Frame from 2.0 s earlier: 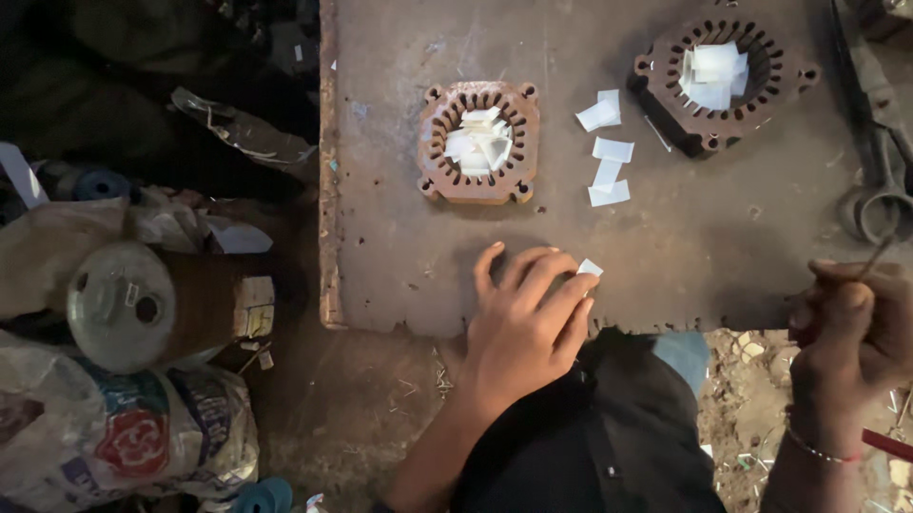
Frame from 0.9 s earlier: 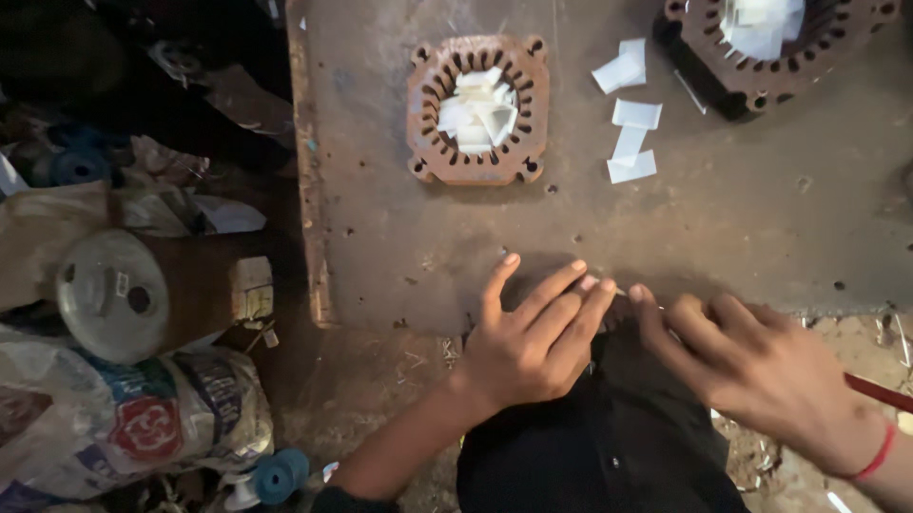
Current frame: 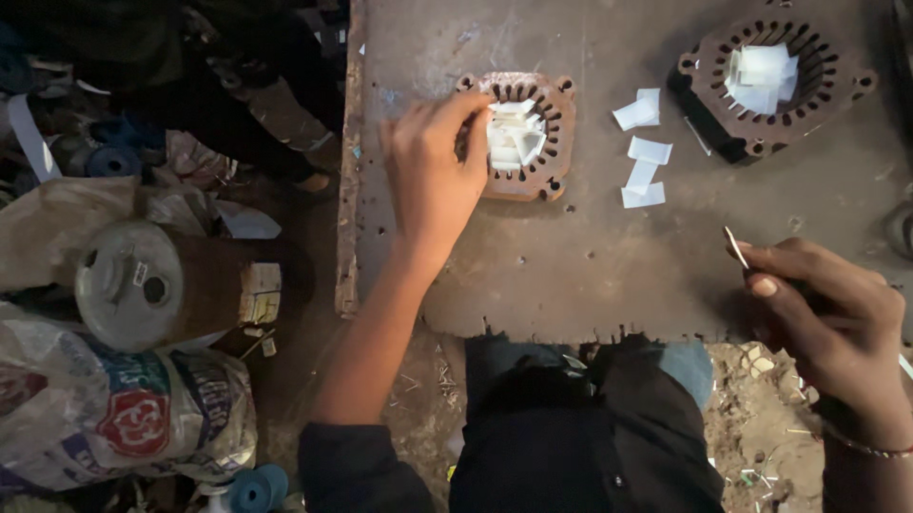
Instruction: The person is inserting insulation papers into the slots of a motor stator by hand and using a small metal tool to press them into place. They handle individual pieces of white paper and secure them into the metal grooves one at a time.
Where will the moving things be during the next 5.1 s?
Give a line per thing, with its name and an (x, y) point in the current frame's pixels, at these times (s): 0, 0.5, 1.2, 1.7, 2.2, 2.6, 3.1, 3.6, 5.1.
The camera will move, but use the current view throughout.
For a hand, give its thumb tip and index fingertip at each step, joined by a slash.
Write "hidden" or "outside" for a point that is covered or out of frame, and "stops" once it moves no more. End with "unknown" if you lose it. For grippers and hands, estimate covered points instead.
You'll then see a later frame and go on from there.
thin metal tool: (736, 248) (732, 253) (723, 263) (631, 326) (634, 339) (664, 347) (621, 312) (700, 289) (694, 241)
white insulation paper: (643, 195) (643, 195) (628, 243) (607, 312) (604, 306) (602, 302) (597, 305) hidden (483, 133)
white insulation paper: (641, 175) (641, 175) (641, 175) (641, 175) (641, 175) (641, 175) (641, 175) (641, 175) (701, 234)
left hand: (485, 120)/(484, 105) (581, 208)/(596, 180) (608, 296)/(633, 258) (596, 348)/(612, 329) (604, 342)/(613, 313) (588, 318)/(602, 297) (580, 351)/(602, 317) (599, 344)/(601, 324) (473, 126)/(469, 115)
right hand: (754, 284)/(742, 252) (754, 286)/(740, 255) (748, 301)/(730, 269) (701, 379)/(651, 319) (710, 382)/(652, 341) (738, 400)/(688, 346) (686, 373)/(644, 311) (718, 334)/(697, 286) (716, 253)/(720, 255)

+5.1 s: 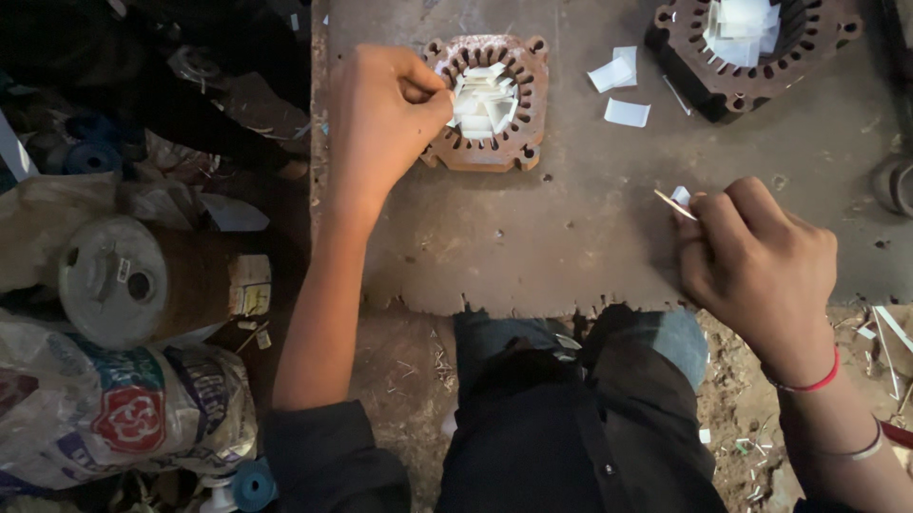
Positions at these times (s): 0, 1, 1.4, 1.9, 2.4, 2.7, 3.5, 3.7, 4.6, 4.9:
thin metal tool: (675, 205) (607, 256) (613, 268) (601, 275) (593, 293) (598, 318) (643, 276) (623, 284) (604, 279) (607, 304)
white insulation paper: (682, 198) (576, 264) (573, 264) (574, 274) (575, 269) (574, 265) (572, 252) (576, 268) hidden hidden
left hand: (444, 94)/(439, 82) (581, 274)/(580, 238) (570, 272)/(568, 255) (571, 315)/(580, 287) (565, 310)/(573, 275) (577, 283)/(580, 269) (572, 281)/(569, 259) (556, 302)/(573, 289) (588, 316)/(587, 272) (587, 319)/(586, 284)
right hand: (698, 217)/(702, 218) (605, 271)/(614, 265) (661, 317)/(625, 259) (678, 336)/(615, 276) (670, 336)/(613, 284) (688, 355)/(620, 310) (693, 321)/(659, 275) (684, 328)/(644, 280) (675, 337)/(626, 278) (696, 331)/(634, 289)

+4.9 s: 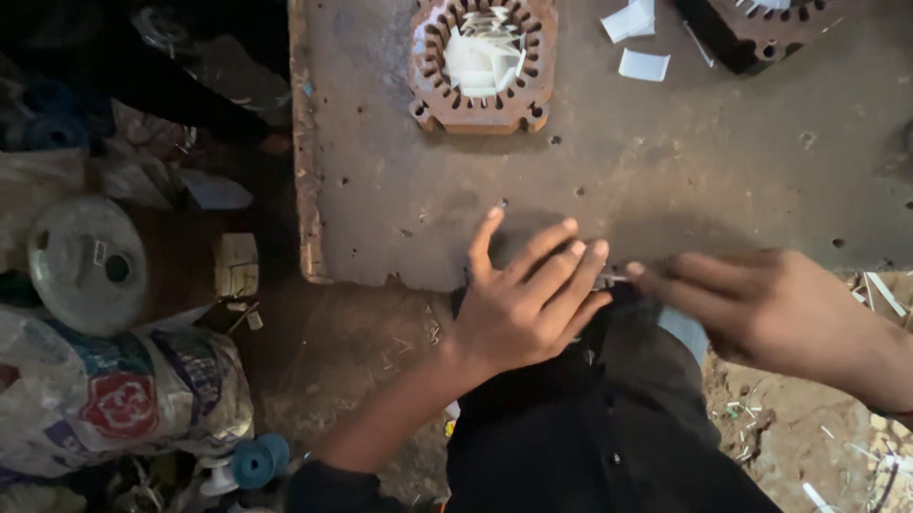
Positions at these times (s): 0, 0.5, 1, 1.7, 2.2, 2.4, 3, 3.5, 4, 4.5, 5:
thin metal tool: (616, 278) (728, 195) (726, 197) (760, 197) (600, 253) (605, 239) (598, 336) (653, 246) (608, 256) (604, 250) (624, 258)
white insulation paper: hidden (460, 69) (485, 79) hidden hidden hidden hidden hidden hidden hidden hidden
white insulation paper: (643, 66) (643, 66) (643, 66) (619, 153) (579, 238) (582, 237) (584, 228) (584, 235) stops
left hand: (599, 294)/(599, 257) (453, 84)/(462, 72) (470, 95)/(482, 82) (615, 209)/(622, 165) (584, 292)/(590, 258) (585, 284)/(593, 248) (570, 250)/(585, 235) (572, 270)/(595, 239) (571, 298)/(587, 253) (578, 296)/(584, 258) (581, 291)/(585, 259)
right hand: (709, 304)/(646, 262) (751, 229)/(731, 196) (747, 229)/(730, 200) (768, 227)/(756, 209) (682, 322)/(617, 248) (677, 313)/(623, 243) (664, 395)/(618, 334) (705, 315)/(672, 260) (683, 323)/(627, 248) (678, 329)/(624, 250) (700, 293)/(656, 254)

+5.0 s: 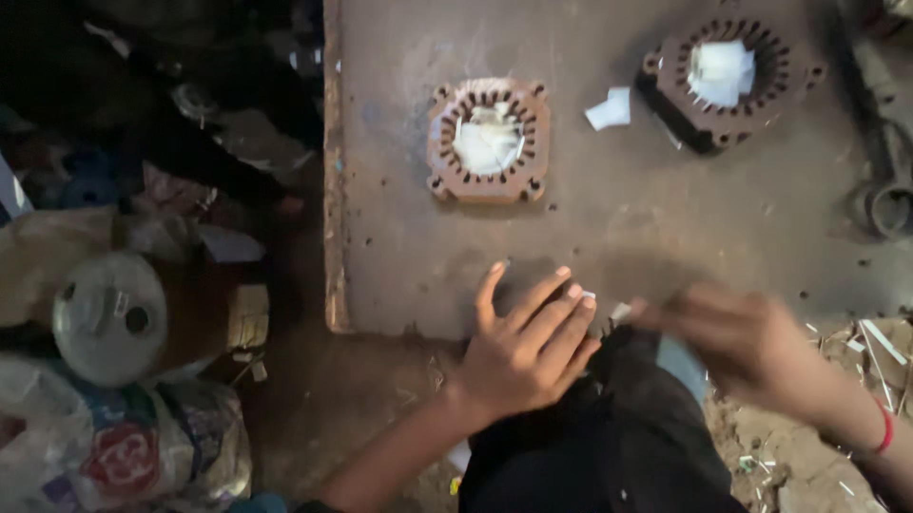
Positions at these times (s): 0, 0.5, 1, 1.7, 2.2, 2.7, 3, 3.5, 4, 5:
thin metal tool: (621, 312) (722, 263) (746, 282) (761, 289) (761, 286) (761, 282) (765, 280) (645, 280) (609, 291) (604, 350)
white insulation paper: (586, 296) (495, 155) hidden hidden hidden hidden hidden hidden hidden hidden
white insulation paper: (603, 114) (603, 114) (603, 114) (603, 114) (603, 137) (585, 149) (587, 147) (587, 147) (587, 147) (541, 231)
white insulation paper: (619, 103) (619, 103) (619, 103) (619, 103) (619, 130) (616, 144) (612, 144) (612, 144) (612, 144) (563, 257)
white insulation paper: hidden hidden hidden hidden hidden hidden (602, 205) (588, 289) stops
left hand: (583, 343)/(585, 314) (488, 173)/(498, 158) (473, 177)/(494, 159) (598, 185)/(616, 147) (591, 185)/(609, 137) (580, 163)/(607, 130) (597, 231)/(619, 201) (581, 333)/(600, 301) (590, 333)/(596, 301) (577, 295)/(581, 278)
right hand: (691, 344)/(649, 309) (736, 289)/(732, 257) (749, 303)/(756, 275) (760, 314)/(770, 281) (758, 311)/(767, 286) (765, 308)/(769, 280) (763, 312)/(773, 285) (696, 326)/(675, 285) (673, 365)/(620, 300) (643, 397)/(623, 357)

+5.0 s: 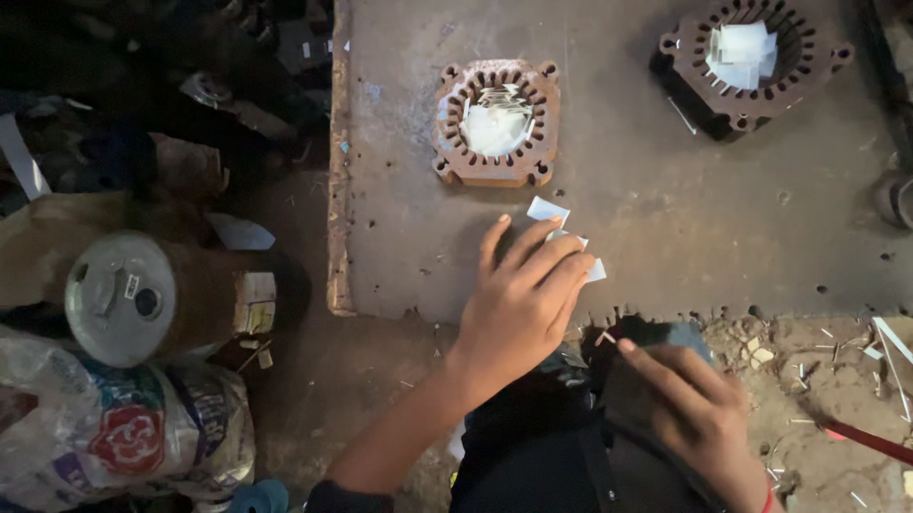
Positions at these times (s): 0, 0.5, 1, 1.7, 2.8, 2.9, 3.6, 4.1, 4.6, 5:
thin metal tool: (609, 338) (568, 229) (582, 210) (574, 212) (645, 124) (647, 105) (605, 289) (601, 318) (720, 255) (736, 251)
white insulation paper: (548, 212) (544, 214) (539, 214) (555, 226) (619, 142) (635, 117) stops
white insulation paper: (569, 239) (566, 231) (561, 222) (565, 223) (629, 144) (646, 125) (667, 124) stops
white insulation paper: (593, 271) (593, 275) (593, 274) (584, 274) (591, 267) (596, 270) (589, 283) (564, 245) (537, 204) (513, 168)
left hand: (583, 278)/(587, 261) (579, 280)/(587, 262) (584, 278)/(586, 262) (587, 276)/(584, 225) (586, 274)/(584, 250) (581, 278)/(588, 258) (573, 332)/(594, 295) (595, 333)/(592, 283) (584, 309)/(578, 298) (493, 185)/(508, 165)
right hand: (647, 386)/(628, 344) (599, 259)/(573, 214) (591, 250)/(557, 202) (596, 240)/(570, 210) (636, 156)/(653, 142) (642, 137)/(656, 112) (672, 355)/(615, 281) (685, 354)/(621, 306) (733, 280)/(711, 261) (741, 274)/(724, 254)

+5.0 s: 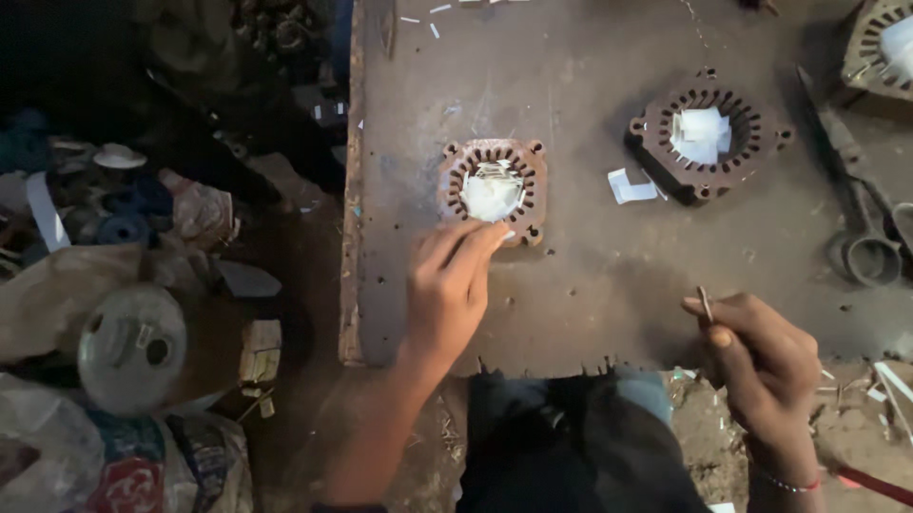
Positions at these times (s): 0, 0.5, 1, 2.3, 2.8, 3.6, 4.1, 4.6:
thin metal tool: (706, 305) (707, 307) (712, 305) (725, 311) (662, 339) (617, 338) (608, 375) (640, 388)
white insulation paper: (641, 192) (641, 192) (641, 192) (623, 287) (594, 333) (586, 325) stops
white insulation paper: (506, 234) (497, 206) (490, 193) hidden hidden hidden hidden hidden
left hand: (490, 248)/(502, 232) (479, 232)/(495, 208) (478, 214)/(486, 192) (609, 309)/(615, 285) (604, 381)/(605, 339) (583, 378)/(595, 331) (599, 365)/(598, 332) (581, 343)/(581, 321)
right hand: (712, 325)/(696, 307) (712, 322)/(692, 300) (714, 320)/(697, 302) (727, 327)/(708, 306) (689, 364)/(672, 327) (682, 405)/(638, 341) (681, 429)/(634, 374) (685, 419)/(659, 389)

